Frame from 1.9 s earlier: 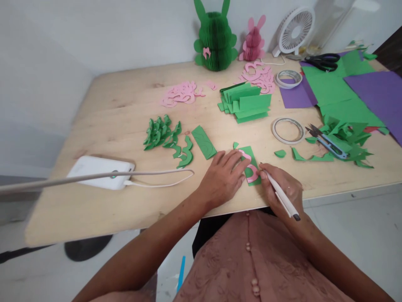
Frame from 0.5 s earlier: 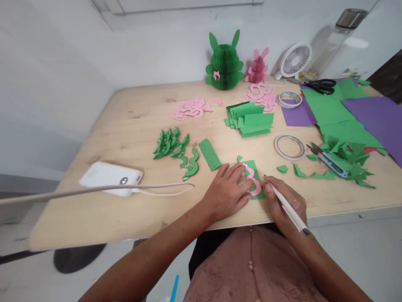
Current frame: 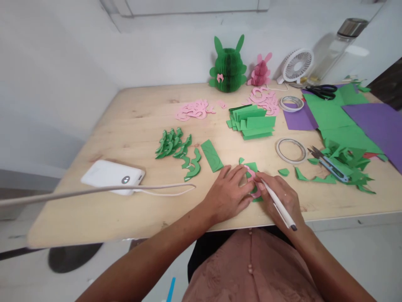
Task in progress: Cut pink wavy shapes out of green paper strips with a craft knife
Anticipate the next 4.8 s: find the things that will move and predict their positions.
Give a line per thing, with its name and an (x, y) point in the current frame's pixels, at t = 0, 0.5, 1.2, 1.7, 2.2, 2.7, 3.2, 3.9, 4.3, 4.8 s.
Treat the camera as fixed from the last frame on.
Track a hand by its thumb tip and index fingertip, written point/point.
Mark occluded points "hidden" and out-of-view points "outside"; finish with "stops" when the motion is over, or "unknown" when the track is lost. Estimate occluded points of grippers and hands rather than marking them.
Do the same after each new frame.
white pen: (279, 205) (273, 204) (272, 204) (272, 204) (273, 204) (273, 204) (274, 205) (283, 179) (279, 173) (277, 174)
pink wavy paper template: (254, 181) (252, 180) (253, 177) (252, 175) (251, 175) (251, 174) (250, 173) (254, 178) stops
left hand: (251, 196)/(252, 186) (250, 196)/(253, 185) (251, 197)/(253, 183) (254, 198)/(253, 193) (255, 204)/(256, 196) (258, 205)/(255, 197) (258, 208)/(256, 195) (258, 208)/(254, 197) stops
right hand: (260, 186)/(253, 175) (257, 186)/(252, 174) (257, 186)/(252, 175) (258, 185)/(251, 176) (258, 184)/(251, 177) (258, 184)/(252, 175) (258, 183)/(252, 176) (257, 172)/(254, 168) (252, 170)/(255, 171) (251, 170)/(253, 172)

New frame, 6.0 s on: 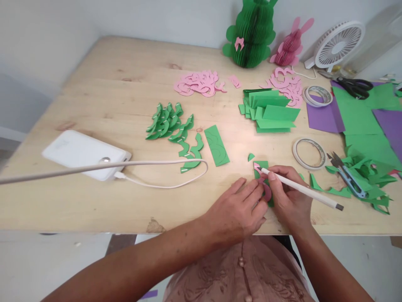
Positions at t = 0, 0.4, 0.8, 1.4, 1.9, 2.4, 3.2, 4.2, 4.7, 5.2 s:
white pen: (300, 189) (290, 195) (289, 194) (290, 194) (297, 195) (283, 210) (267, 206) stops
left hand: (266, 216)/(260, 204) (266, 216)/(262, 202) (267, 216)/(263, 201) (265, 216)/(261, 203) (265, 215)/(261, 204) (266, 217)/(263, 204) (264, 213)/(264, 202) (248, 202)/(262, 184) (245, 203)/(262, 184) (244, 204)/(260, 184)
right hand: (269, 174)/(267, 173) (266, 176)/(260, 166) (265, 176)/(260, 168) (267, 177)/(259, 169) (272, 177)/(265, 167) (269, 186)/(265, 177) stops

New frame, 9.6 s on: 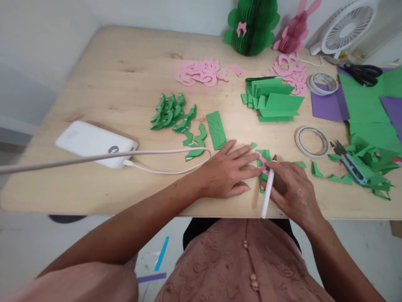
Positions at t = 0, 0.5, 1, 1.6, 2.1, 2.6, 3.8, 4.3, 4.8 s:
white pen: (268, 189) (267, 189) (271, 190) (304, 184) (285, 191) (284, 191) (299, 174) (292, 184) (291, 184)
right hand: (265, 180)/(265, 166) (265, 180)/(263, 165) (266, 182)/(266, 166) (273, 164)/(274, 159) (268, 169)/(264, 161) (267, 169)/(264, 160) (265, 162)/(266, 164) (270, 163)/(265, 157) (270, 165)/(265, 157)

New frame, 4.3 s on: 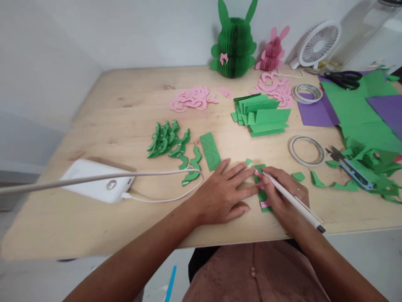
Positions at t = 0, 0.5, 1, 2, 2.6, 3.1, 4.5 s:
white pen: (291, 200) (291, 200) (290, 200) (290, 201) (293, 200) (301, 185) (295, 184)

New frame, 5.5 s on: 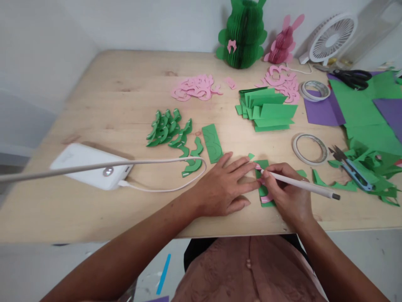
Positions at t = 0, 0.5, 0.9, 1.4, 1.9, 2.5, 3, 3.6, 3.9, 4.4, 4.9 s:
white pen: (299, 185) (299, 186) (299, 186) (300, 187) (301, 189) (302, 190) (302, 190) (304, 192) stops
right hand: (264, 172)/(265, 174) (264, 173)/(265, 175) (264, 173)/(265, 175) (265, 175)/(266, 177) (267, 175)/(266, 177) (268, 176)/(268, 180) (267, 177)/(268, 180) (268, 178)/(269, 181) (269, 178)/(270, 182) stops

